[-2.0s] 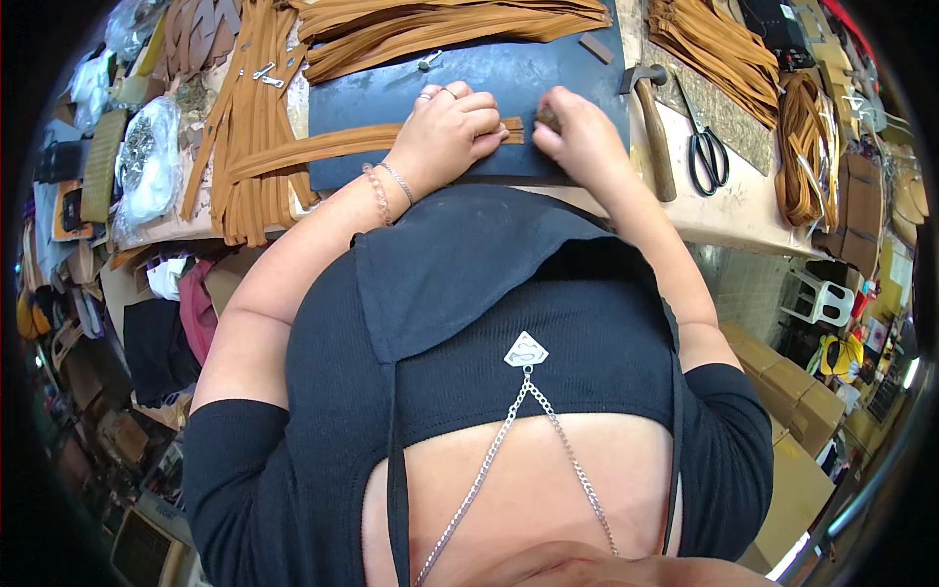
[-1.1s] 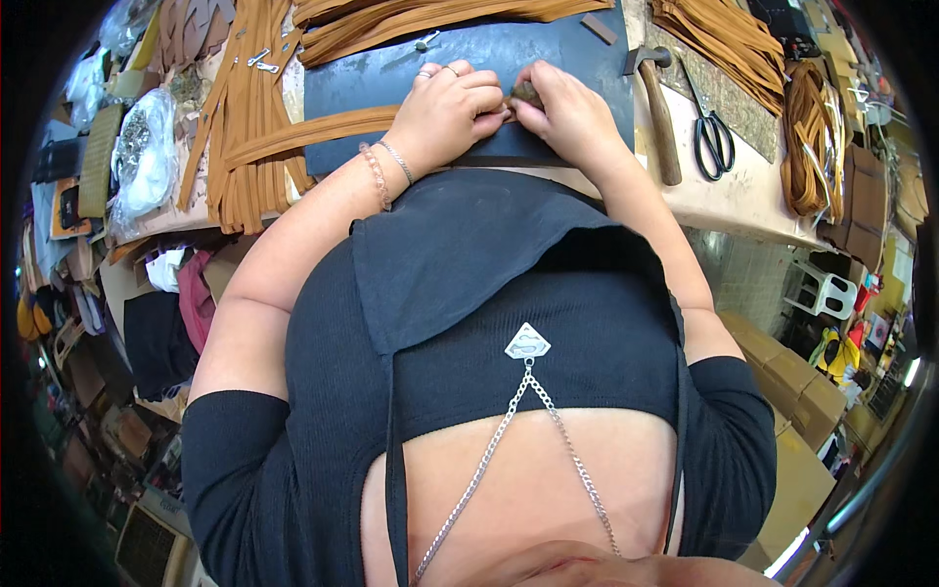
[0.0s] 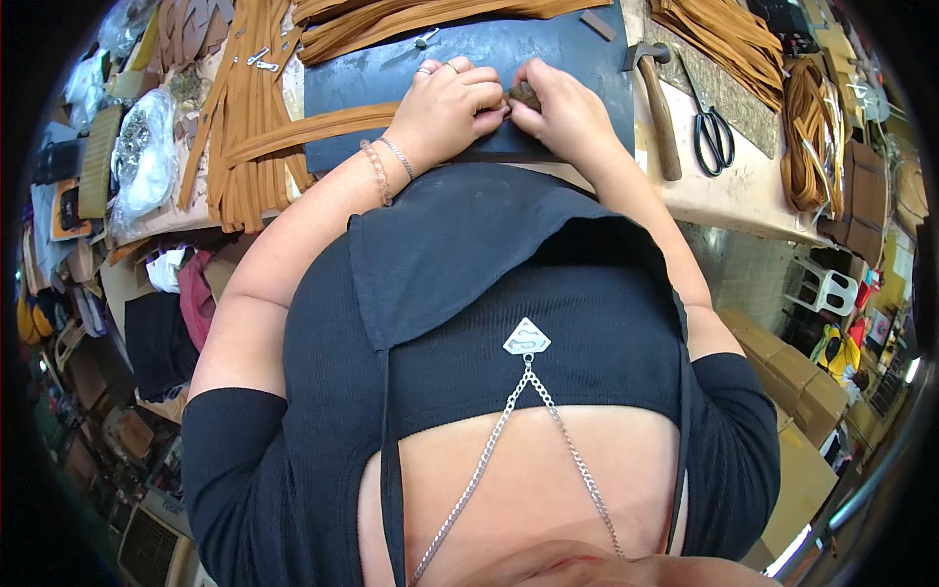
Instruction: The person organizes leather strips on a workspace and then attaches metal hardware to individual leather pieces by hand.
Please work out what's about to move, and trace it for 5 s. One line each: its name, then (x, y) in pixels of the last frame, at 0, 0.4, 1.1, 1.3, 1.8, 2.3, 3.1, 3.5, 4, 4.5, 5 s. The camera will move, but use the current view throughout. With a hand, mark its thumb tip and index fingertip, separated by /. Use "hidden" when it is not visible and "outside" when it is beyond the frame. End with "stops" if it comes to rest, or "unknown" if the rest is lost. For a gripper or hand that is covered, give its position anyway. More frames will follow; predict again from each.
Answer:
dark brown wax lump: (524, 94) (523, 92) (522, 94) (538, 86) (522, 96) (528, 95) (533, 90) (548, 82) (546, 84) (524, 94) (542, 83)
right hand: (518, 100)/(529, 81) (519, 100)/(527, 79) (511, 101)/(523, 81) (522, 96)/(535, 80) (523, 102)/(530, 80) (520, 103)/(531, 86) (522, 100)/(531, 79) (536, 93)/(547, 73) (531, 98)/(541, 80) (518, 100)/(528, 82) (526, 93)/(536, 72)

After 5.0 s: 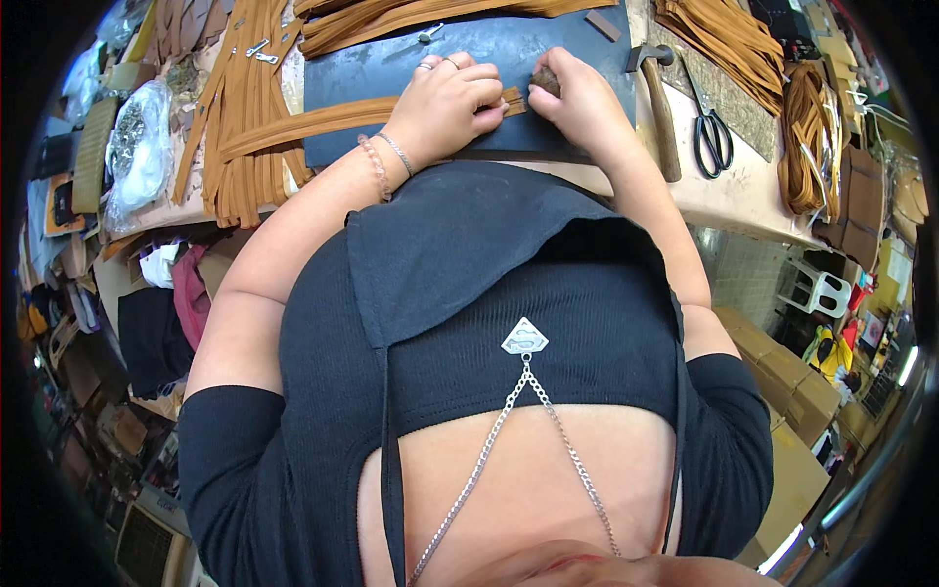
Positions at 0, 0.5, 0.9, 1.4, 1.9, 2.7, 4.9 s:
brown zipper strip: (361, 112) (362, 111) (360, 112) (362, 111) (361, 112) (361, 112) (327, 124)
dark brown wax lump: (546, 81) (528, 93) (551, 83) (525, 94) (551, 86) (571, 74) (680, 94)
right hand: (530, 91)/(540, 70) (523, 96)/(532, 73) (537, 94)/(548, 73) (523, 100)/(529, 79) (535, 96)/(545, 78) (569, 74)/(568, 64) (577, 78)/(578, 58)

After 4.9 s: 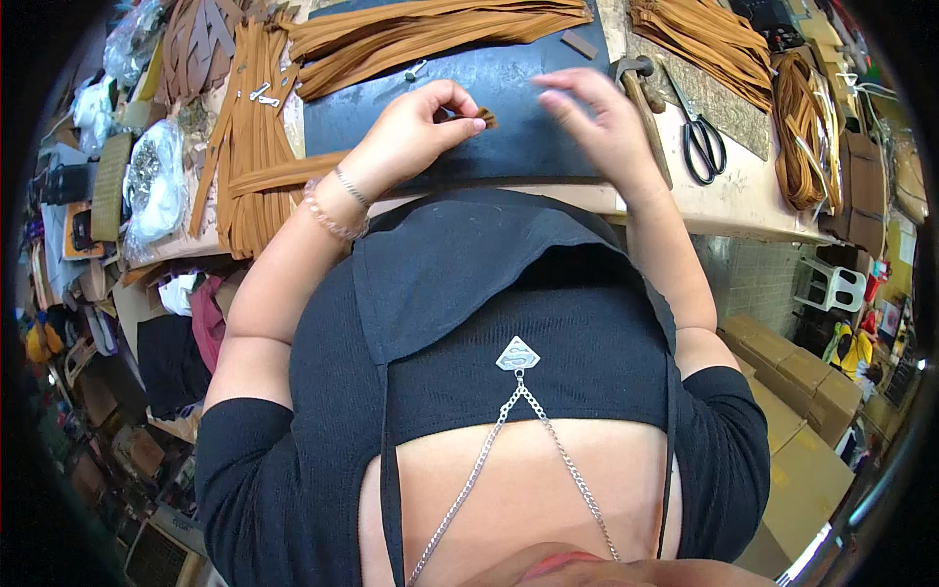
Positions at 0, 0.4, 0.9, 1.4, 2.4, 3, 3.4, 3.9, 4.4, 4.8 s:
brown zipper strip: (326, 164) (446, 113) (449, 133) (459, 146) (314, 183) (316, 185) (477, 144) (468, 147) (462, 148) (477, 148)
left hand: (473, 128)/(466, 116) (467, 135)/(458, 86) (469, 151)/(461, 98) (476, 165)/(471, 101) (476, 166)/(466, 118) (484, 169)/(466, 119) (492, 171)/(463, 114) (476, 168)/(458, 110) (458, 130)/(449, 107) (450, 117)/(462, 115)
right hand: (556, 100)/(555, 80) (487, 127)/(484, 122) (494, 149)/(501, 135) (503, 150)/(508, 146) (475, 148)/(484, 138) (481, 149)/(492, 151) (527, 98)/(493, 136) (489, 150)/(481, 144) (481, 152)/(474, 103) (491, 134)/(499, 66)

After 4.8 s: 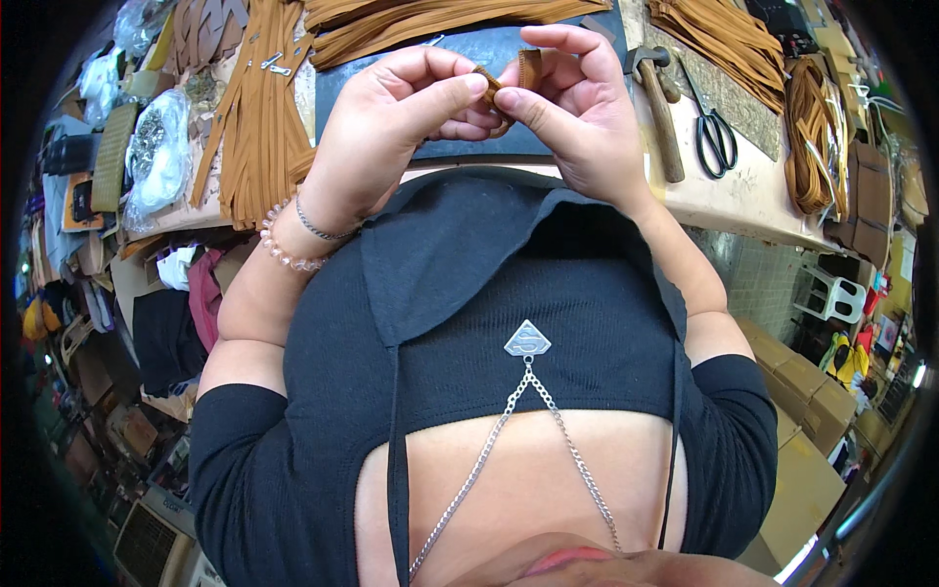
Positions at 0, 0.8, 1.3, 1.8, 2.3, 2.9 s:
brown zipper strip: (496, 114) (494, 118) (494, 126) (504, 173) (647, 180) (541, 107)
metal zipper slider: (434, 40) (434, 40) (434, 40) hidden hidden (494, 91)
left hand: (471, 81)/(483, 81) (470, 93)/(488, 86) (472, 97)/(488, 93) (437, 42)/(452, 40) (433, 67)/(432, 52) (477, 96)/(485, 113)
right hand: (511, 102)/(521, 38) (506, 111)/(516, 61) (504, 114)/(514, 68) (671, 117)/(695, 83) (631, 116)/(619, 99) (507, 115)/(497, 93)

